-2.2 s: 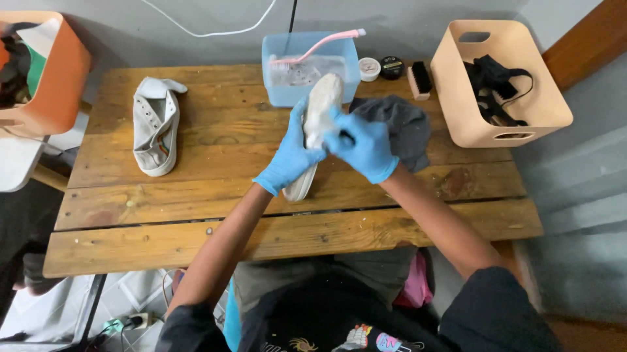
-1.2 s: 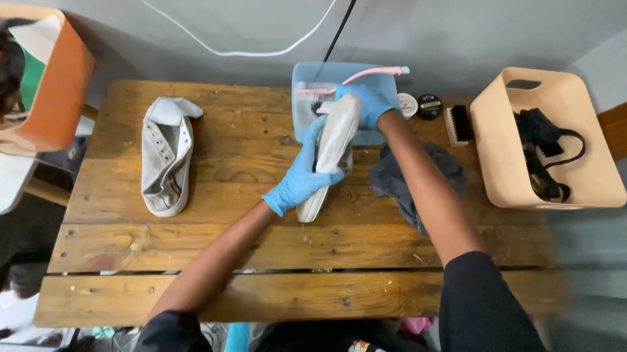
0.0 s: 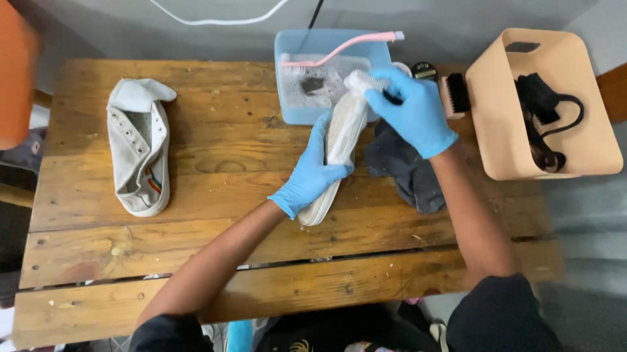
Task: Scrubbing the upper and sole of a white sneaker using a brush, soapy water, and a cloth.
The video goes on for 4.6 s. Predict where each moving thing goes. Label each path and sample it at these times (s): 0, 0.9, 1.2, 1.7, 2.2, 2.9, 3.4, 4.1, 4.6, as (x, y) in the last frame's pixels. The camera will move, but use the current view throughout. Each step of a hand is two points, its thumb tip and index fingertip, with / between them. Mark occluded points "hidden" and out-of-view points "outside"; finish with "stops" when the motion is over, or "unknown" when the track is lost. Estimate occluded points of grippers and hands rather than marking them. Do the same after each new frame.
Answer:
white-bristled brush with black handle: (371, 87) (365, 130) (375, 109) (373, 112) (377, 110) (363, 136) (353, 145) (348, 146) (357, 118)
right hand: (373, 89)/(375, 75) (357, 138)/(359, 118) (365, 129)/(368, 109) (360, 129)/(364, 107) (363, 131)/(367, 110) (359, 137)/(362, 120) (357, 142)/(361, 137) (357, 127)/(364, 124) (361, 108)/(371, 102)

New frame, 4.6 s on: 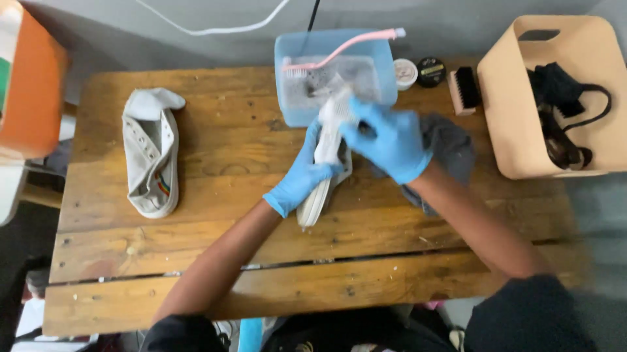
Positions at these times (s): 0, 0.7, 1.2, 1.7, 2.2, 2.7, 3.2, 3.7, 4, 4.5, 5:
white sneaker with rainbow stripe: (326, 156) (328, 148) (325, 151) (329, 154) (328, 153) (326, 148) (326, 162) (322, 164) (316, 171) (327, 168) (338, 167)
white-bristled brush with black handle: (351, 119) (362, 101) (335, 151) (343, 147) (359, 120) (398, 111) (396, 118) (375, 119) (355, 146) (348, 153) (370, 138)
left hand: (349, 162)/(327, 109) (347, 159)/(327, 106) (350, 164)/(326, 109) (349, 168)/(325, 109) (360, 168)/(334, 111) (337, 148)/(344, 143) (318, 143)/(344, 158) (322, 140)/(353, 149) (312, 132)/(345, 141) (345, 169)/(336, 132) (361, 180)/(341, 121)
right hand: (354, 109)/(364, 102) (355, 106)/(365, 102) (346, 144)/(348, 144) (348, 144)/(352, 144) (359, 127)/(364, 119) (396, 122)/(397, 111) (401, 124)/(393, 116) (370, 129)/(376, 113) (363, 138)/(368, 128) (351, 150)/(354, 135) (368, 147)/(371, 140)

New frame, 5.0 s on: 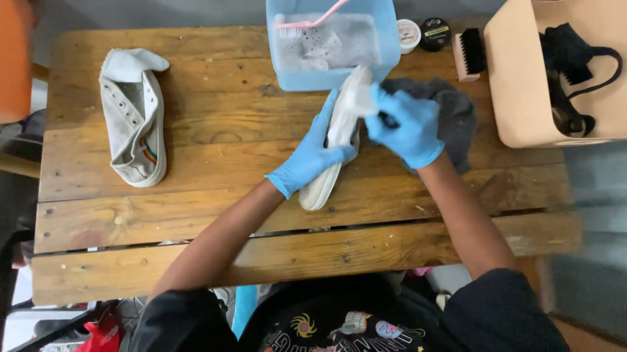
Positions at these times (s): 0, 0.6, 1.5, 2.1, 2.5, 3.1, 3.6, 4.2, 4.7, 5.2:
white sneaker with rainbow stripe: (336, 138) (337, 139) (334, 138) (335, 142) (333, 140) (334, 141) (335, 142) (329, 138) (329, 140) (336, 124)
white-bristled brush with black handle: (370, 107) (347, 137) (379, 99) (362, 115) (344, 133) (367, 103) (412, 37) (347, 103) (350, 90) (402, 41)
left hand: (360, 151)/(340, 89) (358, 148)/(329, 89) (355, 147)/(328, 90) (358, 150)/(330, 89) (355, 151)/(328, 89) (353, 153)/(328, 92) (341, 157)/(331, 94) (345, 150)/(328, 93) (349, 156)/(327, 95) (343, 159)/(322, 82)
right hand: (368, 116)/(371, 108) (369, 125)/(369, 121) (391, 98)/(378, 82) (356, 125)/(361, 116) (353, 124)/(358, 120) (364, 109)/(373, 105) (403, 58)/(419, 15) (364, 130)/(342, 92) (353, 109)/(344, 79) (414, 57)/(403, 30)

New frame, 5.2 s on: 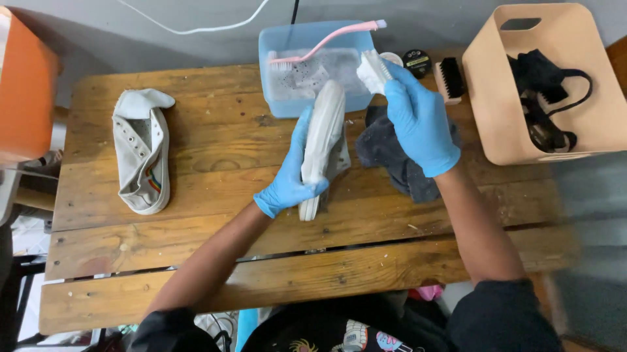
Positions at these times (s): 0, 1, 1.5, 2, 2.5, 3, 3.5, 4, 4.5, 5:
white sneaker with rainbow stripe: (322, 150) (346, 132) (364, 130) (363, 133) (365, 138) (344, 116) (339, 126) (333, 126) (333, 130) (345, 112)
white-bristled brush with black handle: (377, 75) (397, 99) (399, 86) (402, 117) (403, 102) (382, 124) (414, 106) (376, 118) (377, 121) (354, 134)
left hand: (330, 182)/(309, 112) (361, 103)/(362, 89) (382, 157)/(373, 119) (376, 169)/(387, 105) (380, 166)/(383, 108) (373, 126)/(362, 77) (352, 70)/(372, 108) (345, 68)/(365, 98) (349, 64)/(356, 87) (363, 40)/(376, 68)
right hand: (388, 88)/(378, 66) (385, 124)/(396, 95) (403, 106)/(403, 79) (391, 128)/(403, 110) (395, 117)/(419, 124) (384, 127)/(402, 126) (414, 124)/(423, 75) (360, 137)/(376, 111) (372, 135)/(382, 105) (356, 132)/(373, 104)

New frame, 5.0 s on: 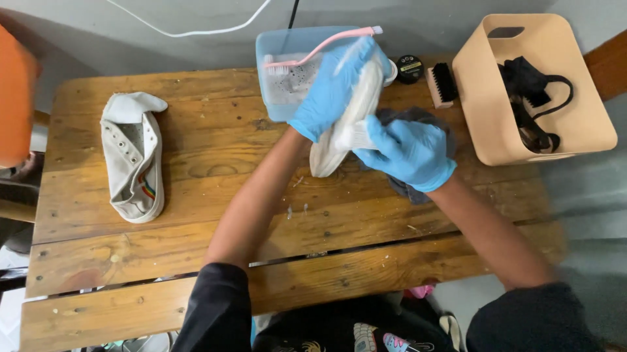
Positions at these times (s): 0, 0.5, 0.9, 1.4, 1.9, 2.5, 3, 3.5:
white sneaker with rainbow stripe: (351, 114) (332, 104) (332, 107) (331, 105) (340, 110) (330, 99) (340, 115) (348, 133)
white-bristled brush with black handle: (359, 137) (338, 132) (347, 101) (332, 142) (372, 66) (333, 132) (480, 38) (430, 68)
left hand: (371, 44)/(382, 72) (337, 25)/(365, 35) (337, 22)/(361, 46) (335, 22)/(356, 55) (352, 27)/(378, 38) (331, 14)/(354, 49) (363, 106)/(383, 50) (348, 129)/(386, 90)
right hand: (359, 134)/(379, 107) (339, 133)/(354, 104) (335, 124)/(347, 93) (338, 139)/(338, 121) (365, 77)/(379, 47) (330, 140)/(341, 111) (479, 44)/(486, 39) (432, 83)/(447, 54)

